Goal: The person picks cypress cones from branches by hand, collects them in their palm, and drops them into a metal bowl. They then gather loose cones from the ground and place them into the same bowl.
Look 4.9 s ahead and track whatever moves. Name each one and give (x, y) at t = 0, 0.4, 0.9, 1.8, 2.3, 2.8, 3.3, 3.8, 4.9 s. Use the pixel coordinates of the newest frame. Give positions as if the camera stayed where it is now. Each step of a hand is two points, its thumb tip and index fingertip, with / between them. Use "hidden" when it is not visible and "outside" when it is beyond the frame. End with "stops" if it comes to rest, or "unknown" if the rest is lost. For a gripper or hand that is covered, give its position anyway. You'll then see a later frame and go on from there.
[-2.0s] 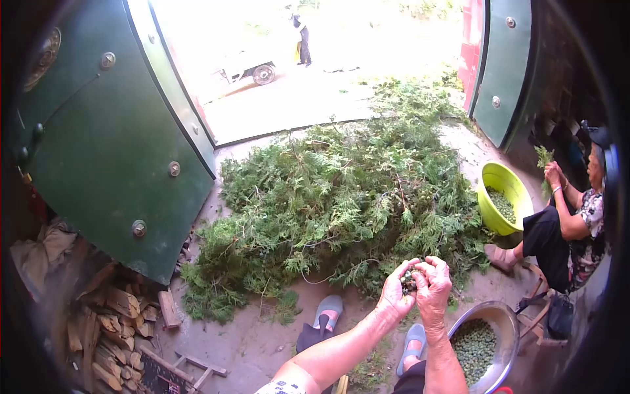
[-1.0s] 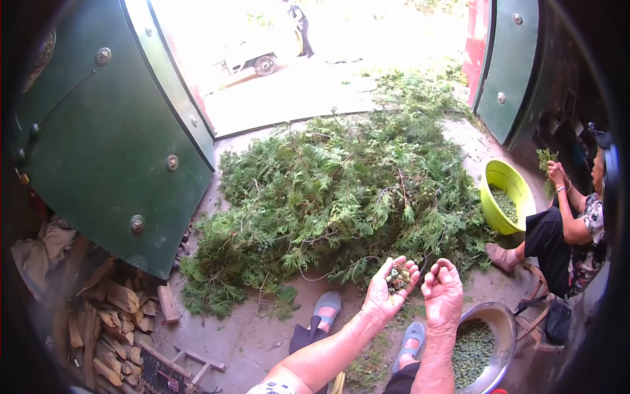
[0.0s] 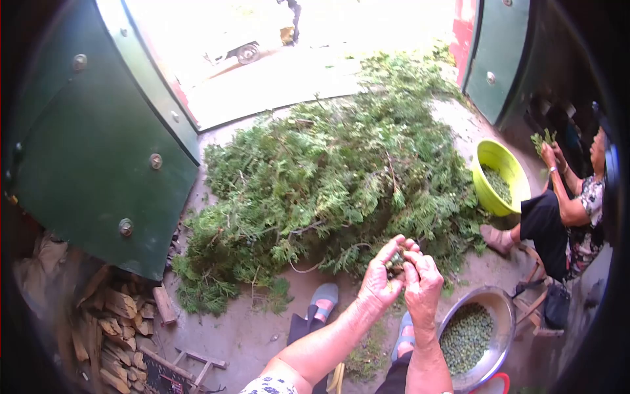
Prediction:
left hand: (392, 240)/(401, 238) (382, 237)/(398, 232) (391, 240)/(407, 240) (391, 245)/(413, 246) (384, 237)/(409, 241) (390, 245)/(416, 248) (387, 240)/(413, 243) stops
right hand: (409, 264)/(409, 254) (413, 261)/(415, 252) (403, 265)/(407, 257) (407, 259)/(409, 251) (430, 251)/(427, 249) (413, 260)/(411, 255) (409, 265)/(409, 253) (409, 266)/(413, 256) (401, 276)/(403, 255)

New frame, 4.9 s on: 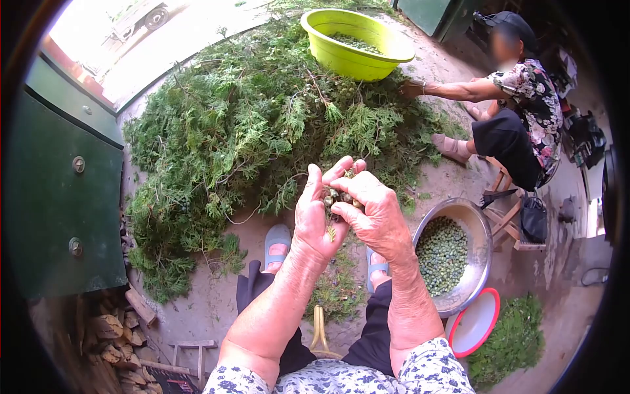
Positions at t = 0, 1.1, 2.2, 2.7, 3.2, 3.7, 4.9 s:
handful of green cypress cones and sprigs: (338, 199) (328, 187) (329, 189) (324, 176) (330, 179) stops
left hand: (309, 165)/(349, 159) (299, 163)/(328, 154) (292, 163)/(335, 153) (280, 161)/(320, 142) (295, 160)/(333, 142) stops
right hand: (338, 208)/(333, 181) (369, 174)/(363, 159) (336, 196)/(335, 185) (331, 205)/(325, 193) (333, 199)/(327, 182) (333, 203)/(324, 187) (330, 202)/(330, 186)

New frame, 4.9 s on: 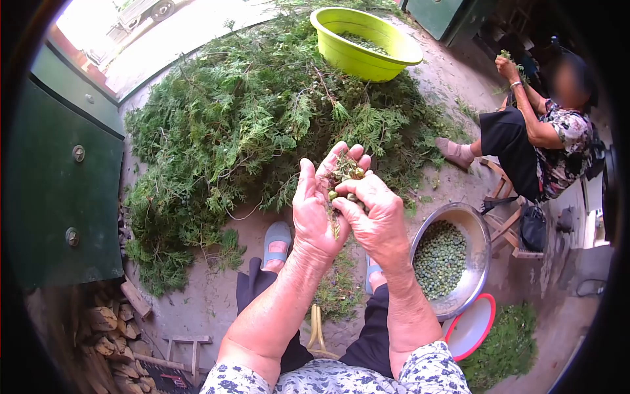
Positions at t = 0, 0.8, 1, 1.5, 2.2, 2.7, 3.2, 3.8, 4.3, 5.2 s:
handful of green cypress cones and sprigs: (342, 180) (337, 175) (332, 179) (333, 179) (344, 184) (348, 190) (351, 192) (350, 192) (350, 197) (349, 210)
left hand: (303, 160)/(345, 145) (301, 161)/(335, 142) (304, 161)/(330, 141) (304, 162)/(332, 142) (315, 165)/(344, 152) (322, 167)/(349, 156) (327, 171)/(354, 162) (328, 170)/(355, 160) (329, 172)/(355, 166) (337, 176)/(360, 169)
right hand: (340, 203)/(341, 187) (346, 197)/(344, 180) (350, 197)/(348, 183) (344, 203)/(345, 187) (396, 170)/(374, 168) (378, 173)/(374, 165) (381, 173)/(379, 162) (393, 169)/(393, 160) (369, 179)/(372, 166) (354, 194)/(353, 180)

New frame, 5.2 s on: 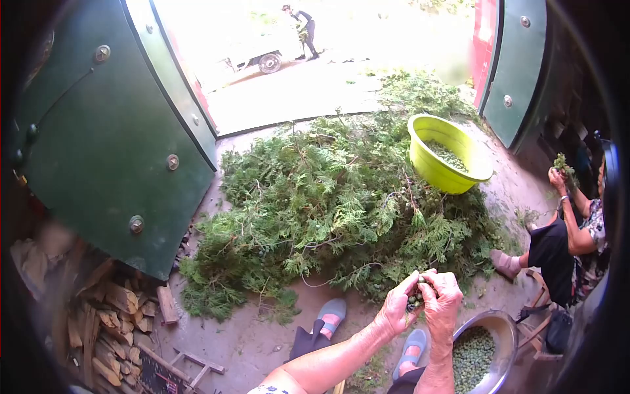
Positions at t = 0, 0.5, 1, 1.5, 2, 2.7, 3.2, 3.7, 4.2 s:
handful of green cypress cones and sprigs: (414, 298) (418, 293) (426, 296) (432, 299) (430, 303) (426, 309) (434, 310) (422, 296) (422, 294)
left hand: (414, 273)/(430, 271) (413, 271)/(426, 275) (419, 275)/(436, 274) (424, 278)/(444, 276) (426, 279)/(443, 282) (438, 292)/(437, 295) (442, 291)/(447, 296) (420, 273)/(436, 276) (407, 267)/(435, 269)
right hand: (423, 287)/(425, 277) (461, 284)/(463, 279) (506, 335)/(506, 335) (474, 311)/(477, 303) (450, 304)/(453, 295) (442, 299)/(443, 290) (472, 290)/(473, 283) (462, 289)/(461, 283) (446, 292)/(447, 286)

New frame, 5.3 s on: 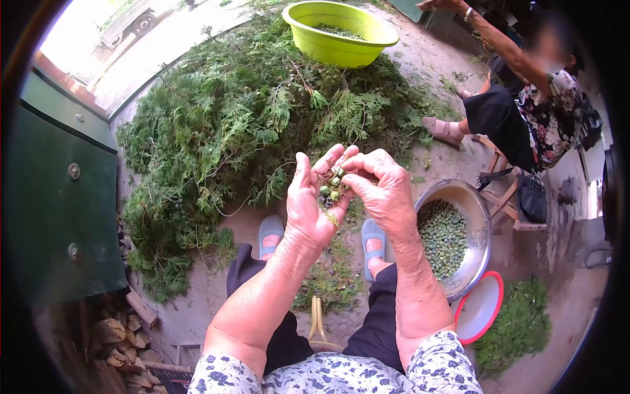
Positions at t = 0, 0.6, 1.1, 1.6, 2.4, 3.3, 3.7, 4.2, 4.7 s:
left hand: (298, 153)/(341, 147) (301, 153)/(346, 149) (294, 152)/(340, 146) (297, 153)/(342, 149) (325, 165)/(338, 163) (318, 165)/(329, 157) (321, 163)/(330, 157) (323, 160)/(333, 151) (304, 157)/(333, 157)
right hand: (348, 177)/(347, 165) (352, 178)/(347, 162) (366, 158)/(361, 152) (349, 170)/(350, 157) (356, 163)/(358, 160) (332, 180)/(330, 169) (331, 179)/(328, 170) (353, 153)/(350, 149) (320, 182)/(317, 171)

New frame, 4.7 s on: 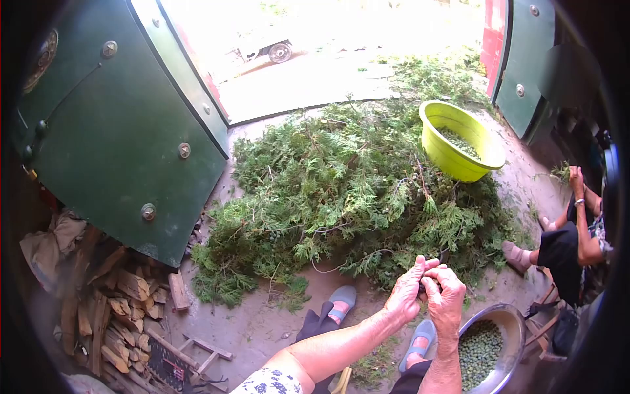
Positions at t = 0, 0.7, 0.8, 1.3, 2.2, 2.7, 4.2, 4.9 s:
handful of green cypress cones and sprigs: (424, 288) (424, 285) (425, 285) (425, 289) (423, 288) (421, 284) (429, 280) (427, 275)
left hand: (419, 258)/(436, 264) (424, 262)/(430, 267) (426, 263)/(428, 266) (428, 266)/(431, 269) (427, 265)/(432, 263) (421, 260)/(428, 266) (416, 251)/(444, 253) (409, 246)/(438, 249)
right hand: (426, 281)/(428, 273) (434, 276)/(435, 266) (436, 275)/(436, 266) (437, 272)/(437, 267) (471, 262)/(464, 260) (471, 264)/(463, 258) (435, 282)/(437, 273) (439, 278)/(441, 271)

